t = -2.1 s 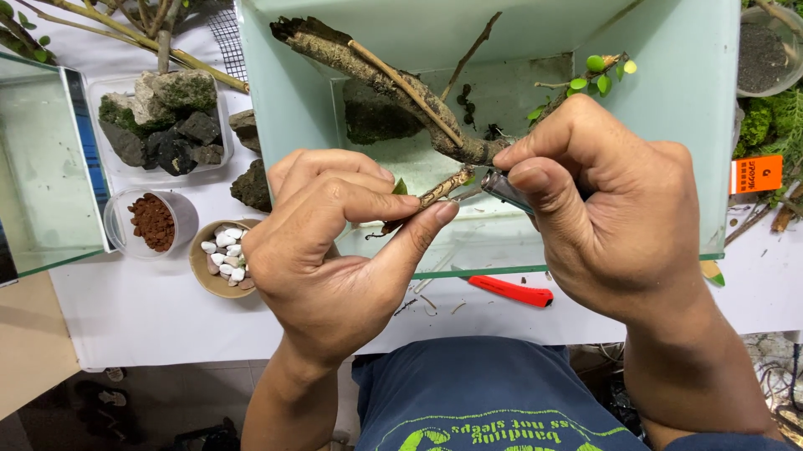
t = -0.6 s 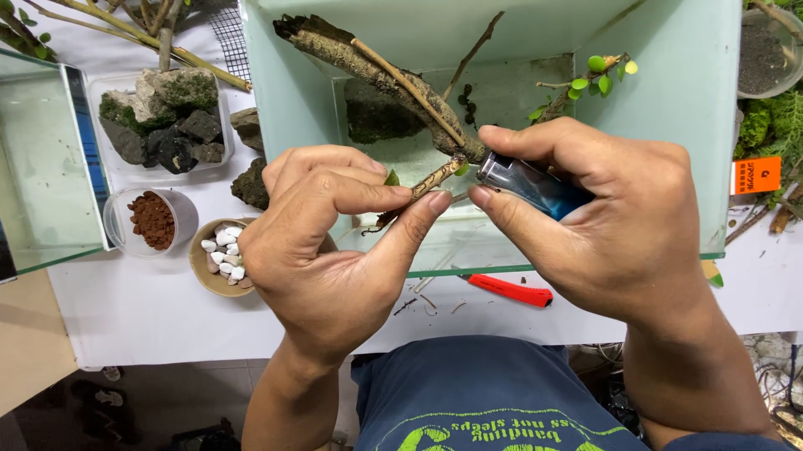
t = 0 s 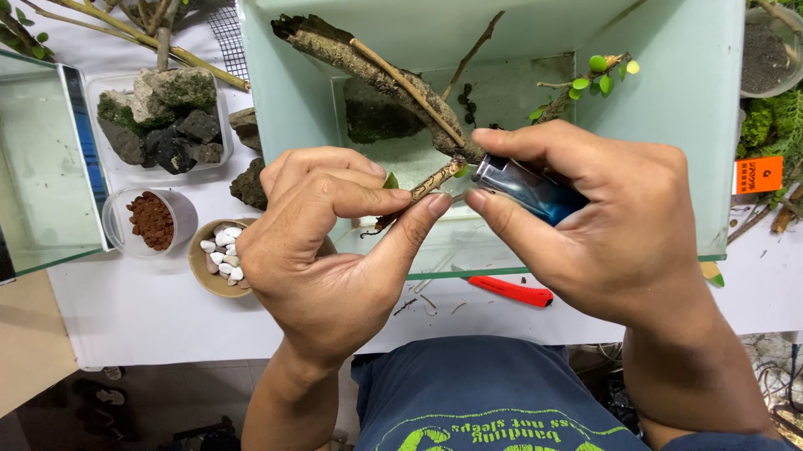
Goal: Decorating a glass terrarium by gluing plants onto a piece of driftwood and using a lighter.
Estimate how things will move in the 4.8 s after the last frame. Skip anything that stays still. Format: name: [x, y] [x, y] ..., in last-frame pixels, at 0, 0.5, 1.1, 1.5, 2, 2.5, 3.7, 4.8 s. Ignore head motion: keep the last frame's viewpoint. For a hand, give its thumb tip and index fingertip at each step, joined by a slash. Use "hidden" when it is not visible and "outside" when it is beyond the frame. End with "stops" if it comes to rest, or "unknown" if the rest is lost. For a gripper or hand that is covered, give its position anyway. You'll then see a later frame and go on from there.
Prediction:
blue and silver lighter: [529, 188] [525, 188] [511, 190] [507, 192] [507, 190] [508, 188] [534, 194] [540, 184]
right hand: [470, 195]/[483, 140] [485, 183]/[479, 115] [481, 184]/[461, 124] [485, 187]/[462, 127] [482, 189]/[462, 121] [482, 186]/[460, 116] [487, 190]/[505, 164] [480, 176]/[504, 146]

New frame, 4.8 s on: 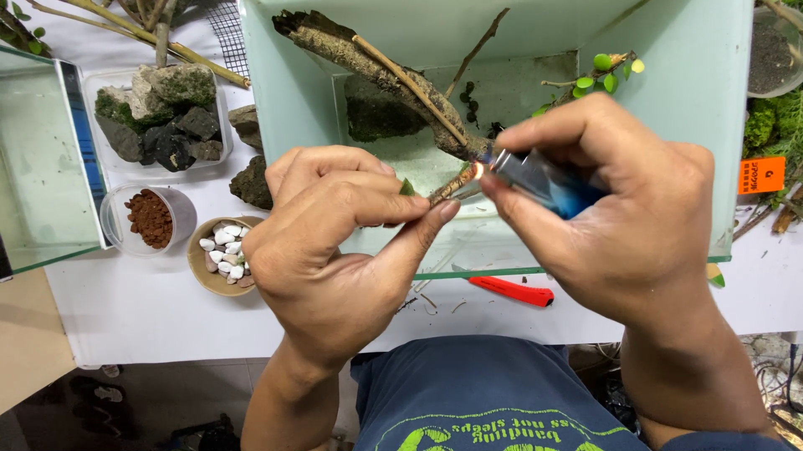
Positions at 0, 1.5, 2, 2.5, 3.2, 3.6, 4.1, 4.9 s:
blue and silver lighter: [546, 183] [571, 174] [569, 173] [571, 174] [571, 177] [572, 178] [567, 176] [559, 177]
short pale twig with a leaf: [442, 193] [385, 96] [382, 94] [388, 96] [397, 98] hidden hidden hidden
left hand: [457, 192]/[420, 207] [333, 95]/[367, 102] [326, 99]/[358, 101] [352, 87]/[331, 102] [360, 90]/[337, 101] [362, 91]/[339, 96] [365, 93]/[341, 98] [371, 88]/[348, 94]
right hand: [484, 175]/[509, 144] [490, 166]/[536, 117] [491, 167]/[537, 115] [491, 169]/[537, 117] [490, 172]/[536, 121] [487, 171]/[535, 124] [485, 175]/[529, 126] [479, 180]/[521, 125]

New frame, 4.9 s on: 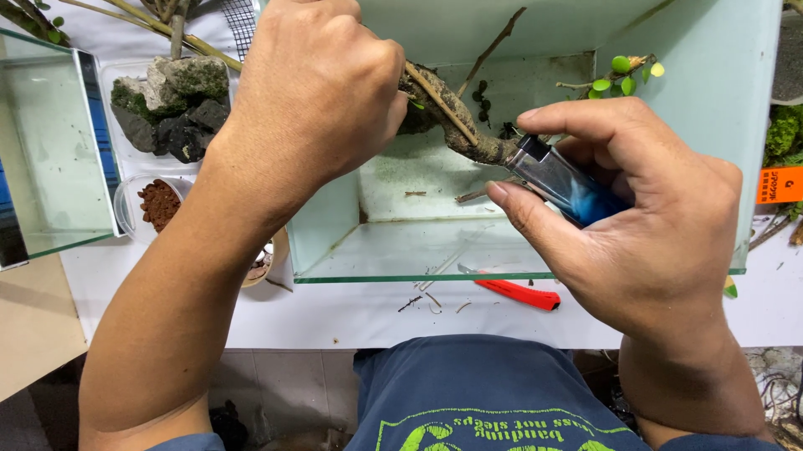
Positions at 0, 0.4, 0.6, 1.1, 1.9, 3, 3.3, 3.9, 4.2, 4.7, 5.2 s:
blue and silver lighter: [567, 182] [567, 182] [567, 181] [567, 180] [566, 181] [564, 182] [562, 181] [548, 198] [541, 199] [533, 203] [528, 216]
left hand: [380, 86]/[357, 91] [380, 85]/[355, 94] [373, 86]/[355, 92] [380, 90]/[367, 88] [379, 79]/[372, 81] [374, 78]/[373, 82] [379, 75]/[375, 77] [372, 66]/[365, 85] [373, 66]/[366, 87] [368, 69]/[371, 82] [363, 70]/[370, 83]
right hand: [485, 182]/[531, 128] [487, 181]/[530, 126] [487, 181]/[529, 126] [487, 181]/[529, 126] [486, 181]/[532, 123] [484, 187]/[529, 126] [483, 187]/[526, 126] [480, 200]/[511, 148] [478, 201]/[501, 153] [472, 212]/[493, 157] [465, 220]/[489, 165]

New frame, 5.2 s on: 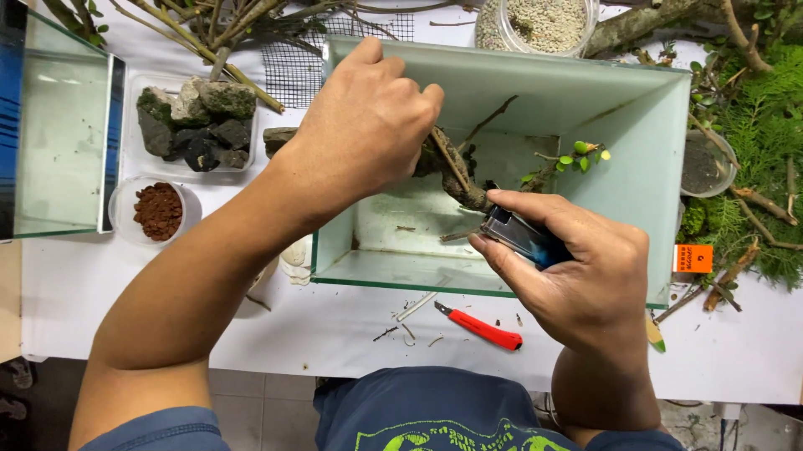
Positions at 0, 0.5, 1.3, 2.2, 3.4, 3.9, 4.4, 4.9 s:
blue and silver lighter: [522, 238] [519, 238] [525, 229] [546, 224] [546, 226] [547, 231] [538, 240] hidden
left hand: [396, 116]/[400, 126] [400, 120]/[404, 128] [430, 149]/[427, 117] [399, 109]/[395, 103] [386, 97]/[397, 89] [388, 93]/[395, 84] [332, 11]/[335, 6] [347, 22]/outside
right hand: [472, 238]/[496, 197] [471, 241]/[493, 200] [471, 237]/[497, 193] [492, 220]/[525, 179] [491, 221]/[526, 177] [490, 226]/[531, 183] [487, 246]/[522, 207] outside

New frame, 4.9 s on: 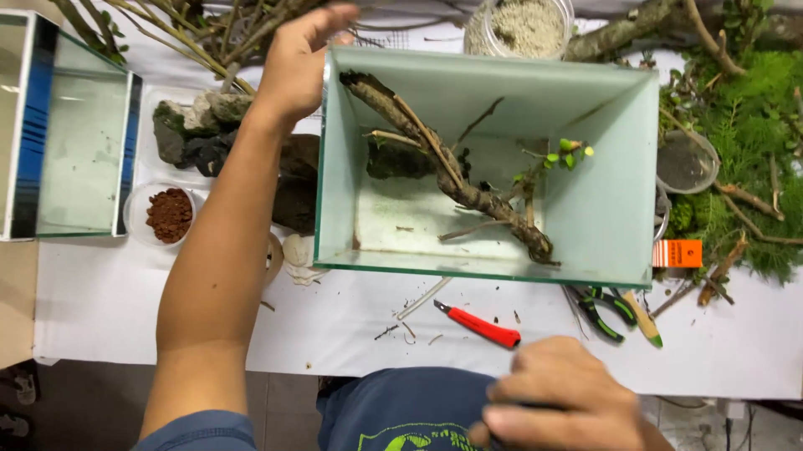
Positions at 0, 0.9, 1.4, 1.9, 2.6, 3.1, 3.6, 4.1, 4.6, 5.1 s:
green and black pliers: [600, 304] [600, 304] [600, 304] [600, 304] [616, 315] [709, 352] [617, 202] [504, 16] [468, 19] [456, 21]
left hand: [348, 40]/[362, 16] [381, 21]/[378, 3] [393, 7]/[389, 7] [388, 14]/[387, 15] [382, 11]/[383, 14] [387, 10]/outside [362, 13]/outside [369, 16]/[370, 21] [368, 13]/outside outside
right hand: [468, 438]/[486, 411] [495, 300]/[513, 315] [554, 313]/[563, 303] [576, 326]/[600, 307] [610, 333]/[612, 332] [693, 411]/[667, 358] unknown

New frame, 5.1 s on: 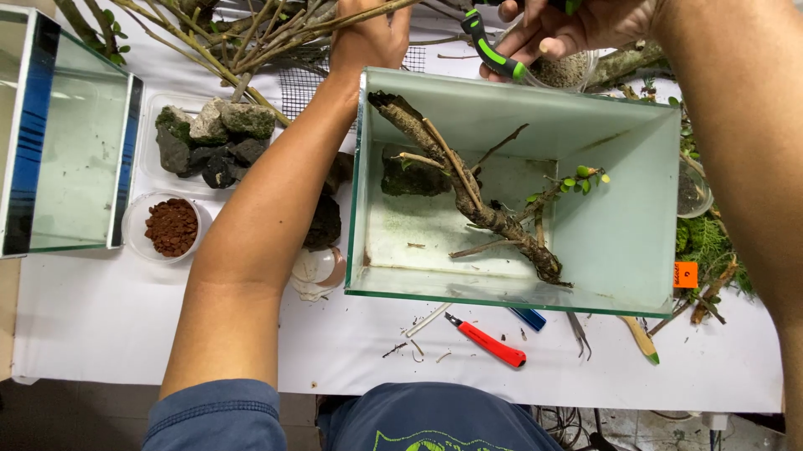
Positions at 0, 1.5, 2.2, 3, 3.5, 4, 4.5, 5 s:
green and black pliers: [487, 38] [448, 18] [436, 22] [445, 21] [490, 24] [624, 95] [710, 367] [620, 338]
thin greenish-brown twig: hidden hidden hidden hidden hidden hidden [323, 108] [445, 152]
left hand: outside [376, 5]/outside outside/[392, 11] outside/[387, 8] [385, 17]/[385, 5] [369, 73]/[377, 82] [332, 73]/[317, 67] [462, 148]/[462, 145]
right hand: [530, 8]/[510, 24] [477, 36]/[473, 13] [443, 1]/[469, 5] [436, 5]/[445, 21] [488, 19]/[508, 40] [633, 105]/[614, 38] [709, 378]/[697, 349] [622, 339]/[612, 331]

